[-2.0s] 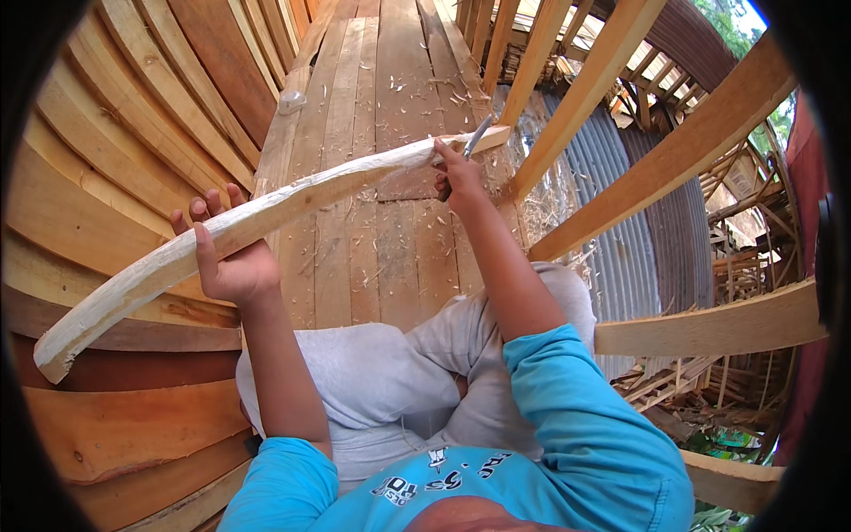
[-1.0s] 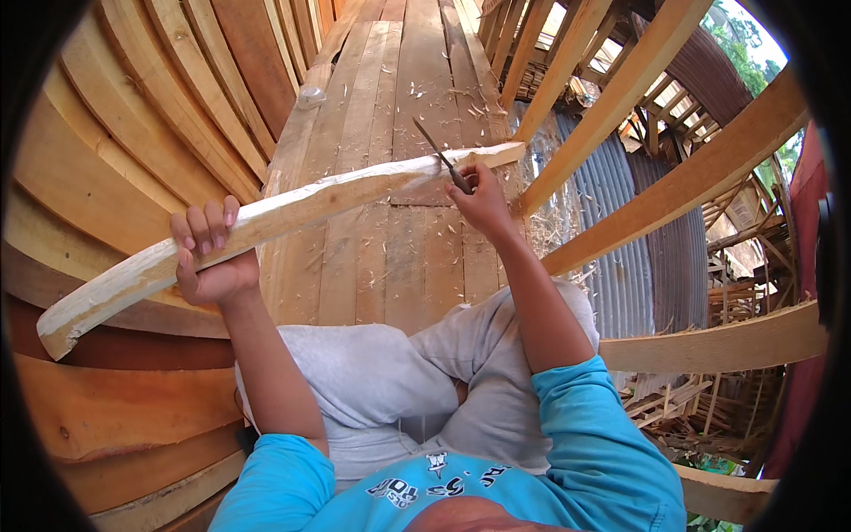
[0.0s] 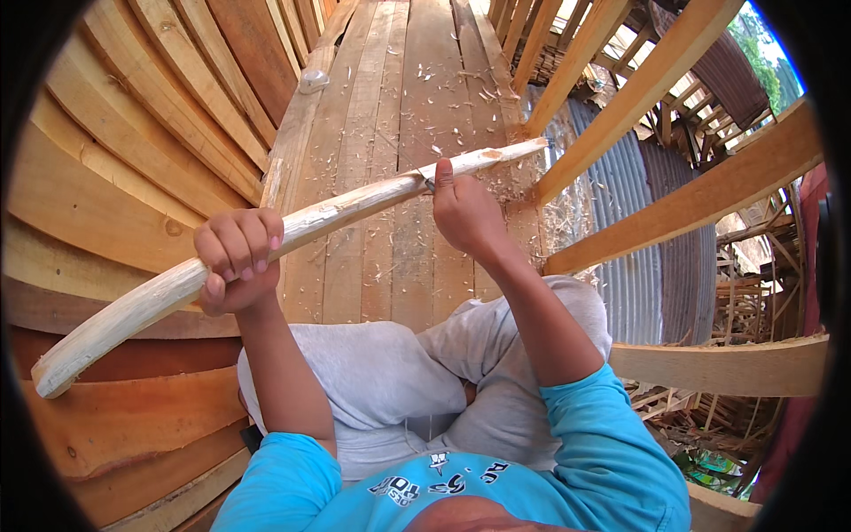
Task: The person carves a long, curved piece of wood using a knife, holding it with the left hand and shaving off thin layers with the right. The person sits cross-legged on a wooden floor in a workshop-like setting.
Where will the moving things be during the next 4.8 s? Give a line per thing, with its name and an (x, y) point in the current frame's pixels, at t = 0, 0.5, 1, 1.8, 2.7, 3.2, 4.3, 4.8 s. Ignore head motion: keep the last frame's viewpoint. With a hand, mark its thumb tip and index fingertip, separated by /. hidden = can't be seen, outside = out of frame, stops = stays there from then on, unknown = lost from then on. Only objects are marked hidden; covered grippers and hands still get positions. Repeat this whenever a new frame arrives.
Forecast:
long curved pale wooden stick: (303, 226) (309, 236) (302, 221) (296, 215) (301, 212) stops
carving knife: (431, 180) (443, 152) (433, 150) (440, 156) (425, 163) (456, 152) (477, 148) (465, 152)
left hand: (219, 286)/(224, 278) (217, 311)/(220, 301) (217, 274)/(228, 265) (204, 271)/(208, 263) stops
right hand: (442, 164)/(441, 208) (435, 164)/(451, 201) (444, 170)/(441, 193) (463, 160)/(461, 181) (443, 168)/(448, 180) (474, 156)/(473, 179) (502, 160)/(496, 174) (488, 165)/(483, 185)

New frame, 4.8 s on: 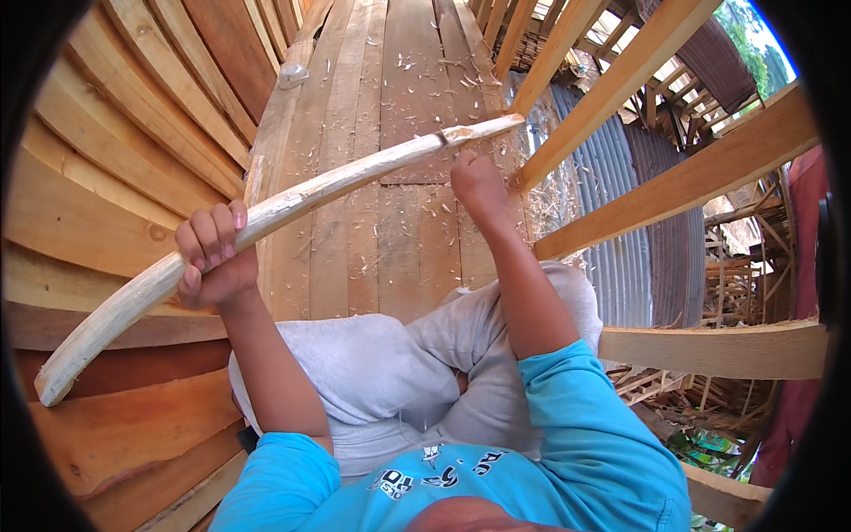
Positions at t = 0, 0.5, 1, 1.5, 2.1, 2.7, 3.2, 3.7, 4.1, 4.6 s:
carving knife: (444, 140) (418, 139) (413, 145) (394, 151) (378, 161) (483, 134) (450, 138) (446, 142) (456, 141) (466, 135)
right hand: (468, 152)/(464, 172) (447, 146)/(446, 168) (435, 145)/(437, 169) (428, 151)/(433, 179) (423, 157)/(425, 182) (497, 149)/(493, 168) (472, 143)/(464, 166) (465, 154)/(457, 175) (475, 154)/(468, 174) (479, 156)/(473, 173)

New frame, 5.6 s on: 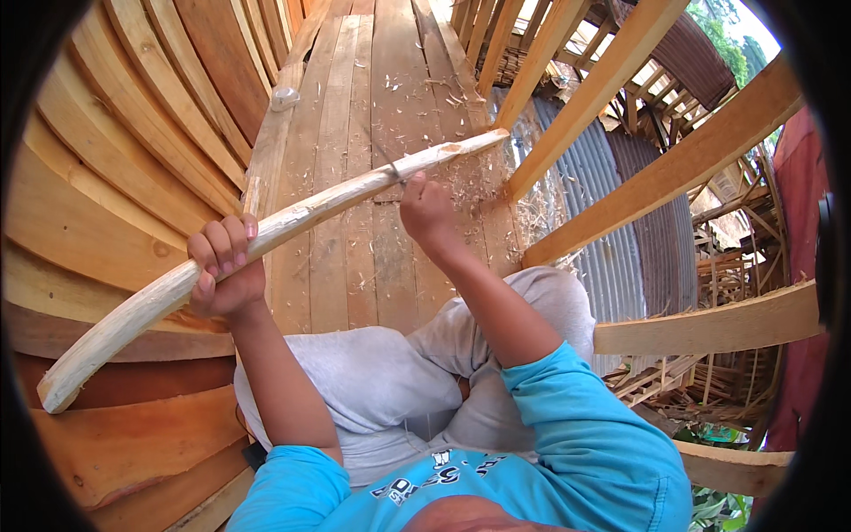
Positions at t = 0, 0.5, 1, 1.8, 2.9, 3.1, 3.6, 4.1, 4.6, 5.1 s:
long curved pale wooden stick: (285, 223) (285, 223) (292, 218) (296, 217) (293, 220) (294, 218) (296, 216) (301, 214) (296, 220) (301, 216)
carving knife: (395, 170) (382, 167) (463, 151) (436, 156) (427, 161) (445, 152) (457, 148) (476, 149) (427, 172) (473, 148)
right hand: (426, 173)/(426, 191) (411, 164)/(421, 191) (491, 161)/(491, 182) (458, 158)/(458, 177) (454, 164)/(453, 185) (467, 157)/(463, 175) (480, 154)/(476, 173) (495, 160)/(489, 177) (451, 172)/(448, 190) (490, 163)/(482, 181)

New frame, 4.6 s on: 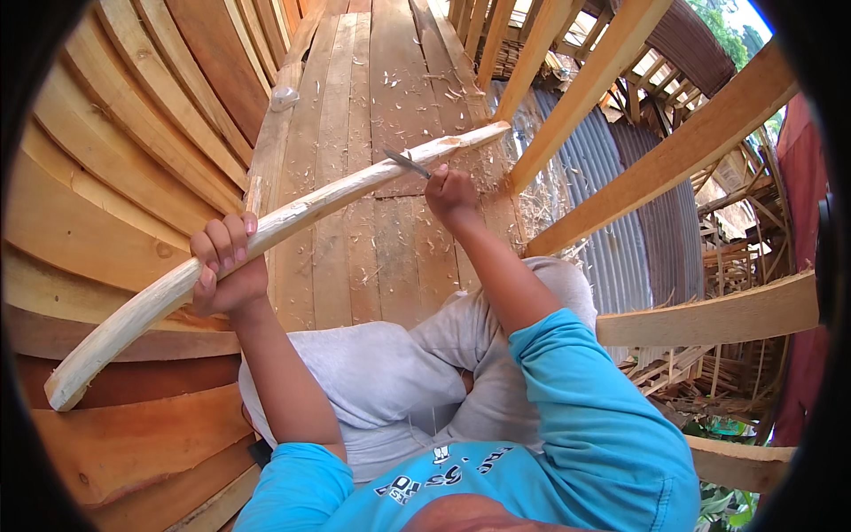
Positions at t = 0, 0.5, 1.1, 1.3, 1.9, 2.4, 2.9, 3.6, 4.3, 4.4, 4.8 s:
carving knife: (416, 168) (461, 142) (427, 151) (425, 153) (447, 148) (416, 150) (415, 154) (426, 149) (376, 167) (363, 171) (366, 171)
right hand: (439, 166)/(438, 184) (478, 155)/(473, 174) (444, 162)/(438, 178) (447, 157)/(444, 176) (460, 151)/(455, 171) (438, 156)/(434, 177) (437, 158)/(432, 179) (451, 147)/(451, 171) (405, 166)/(408, 193) stops

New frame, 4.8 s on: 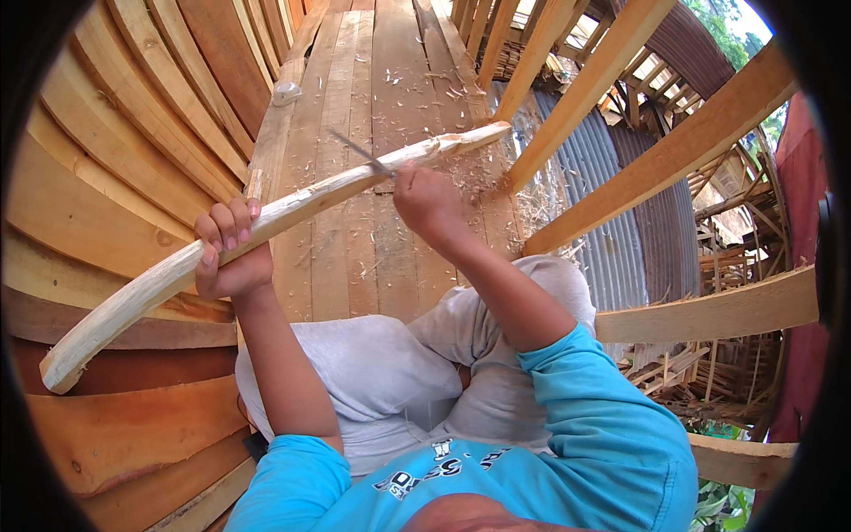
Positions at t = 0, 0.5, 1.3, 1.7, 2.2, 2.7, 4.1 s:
carving knife: (376, 164) (368, 167) (429, 150) (476, 141) (449, 147) (430, 150) (399, 162)
left hand: (208, 257)/(213, 248) (210, 254)/(216, 248) (215, 251)/(220, 243) (219, 242)/(223, 239) (215, 233)/(221, 232) (212, 239)/(219, 240) (220, 239)/(227, 237)
right hand: (415, 163)/(418, 189) (409, 161)/(414, 189) (453, 154)/(449, 175) (496, 153)/(488, 171) (468, 158)/(460, 176) (453, 155)/(447, 174) (432, 166)/(432, 188)

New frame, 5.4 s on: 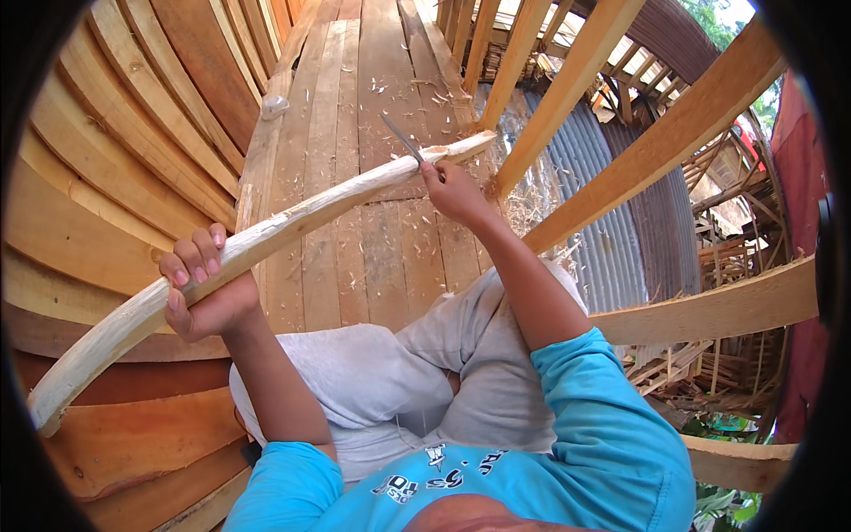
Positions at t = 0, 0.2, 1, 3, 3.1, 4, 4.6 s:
long curved pale wooden stick: (270, 234) (265, 228) (261, 221) (275, 213) (272, 214) stops
carving knife: (415, 153) (405, 158) (385, 152) (415, 145) (406, 147) (393, 154) (356, 179)
left hand: (174, 298)/(181, 285) (175, 290)/(182, 281) (179, 258)/(191, 257) (194, 253)/(199, 259) (193, 256)/(198, 261) stops
right hand: (421, 167)/(432, 187) (406, 173)/(419, 173) (402, 162)/(403, 174) (433, 149)/(430, 173) (424, 153)/(422, 177) (417, 154)/(421, 178) (409, 153)/(412, 180)

